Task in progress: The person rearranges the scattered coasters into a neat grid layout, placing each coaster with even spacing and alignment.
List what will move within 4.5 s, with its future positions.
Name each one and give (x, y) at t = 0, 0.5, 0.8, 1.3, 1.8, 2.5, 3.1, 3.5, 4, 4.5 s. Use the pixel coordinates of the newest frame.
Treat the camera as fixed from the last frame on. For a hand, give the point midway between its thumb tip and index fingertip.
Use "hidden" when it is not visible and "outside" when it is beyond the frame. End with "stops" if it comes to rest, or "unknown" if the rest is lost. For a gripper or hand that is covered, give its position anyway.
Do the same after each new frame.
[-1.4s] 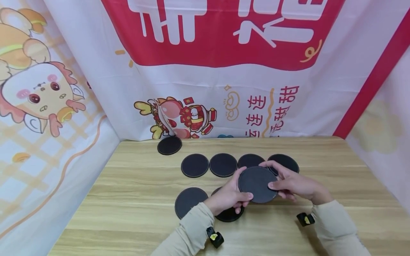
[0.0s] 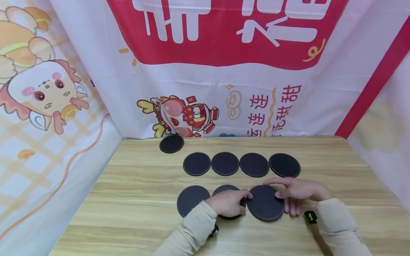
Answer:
round black coaster: (172, 144) (172, 144) (172, 144) (172, 144) (164, 158) (158, 174) (158, 165) (161, 156) (164, 154) (177, 155)
left hand: (246, 204) (246, 203) (245, 203) (182, 154) (166, 158) (145, 173) (146, 165) (149, 152) (153, 149) (165, 147)
right hand: (266, 189) (268, 191) (267, 191) (255, 180) (213, 178) (164, 170) (171, 158) (175, 152) (175, 146) (183, 143)

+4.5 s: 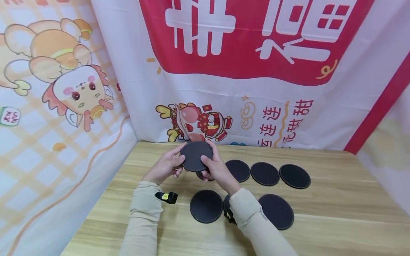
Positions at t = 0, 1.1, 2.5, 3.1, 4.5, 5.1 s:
round black coaster: (196, 156) (210, 156) (242, 166) (274, 175) (325, 206) (316, 212)
left hand: (184, 149) (201, 147) (230, 158) (259, 167) (293, 201) (288, 209)
right hand: (201, 147) (214, 148) (243, 157) (274, 165) (317, 194) (316, 204)

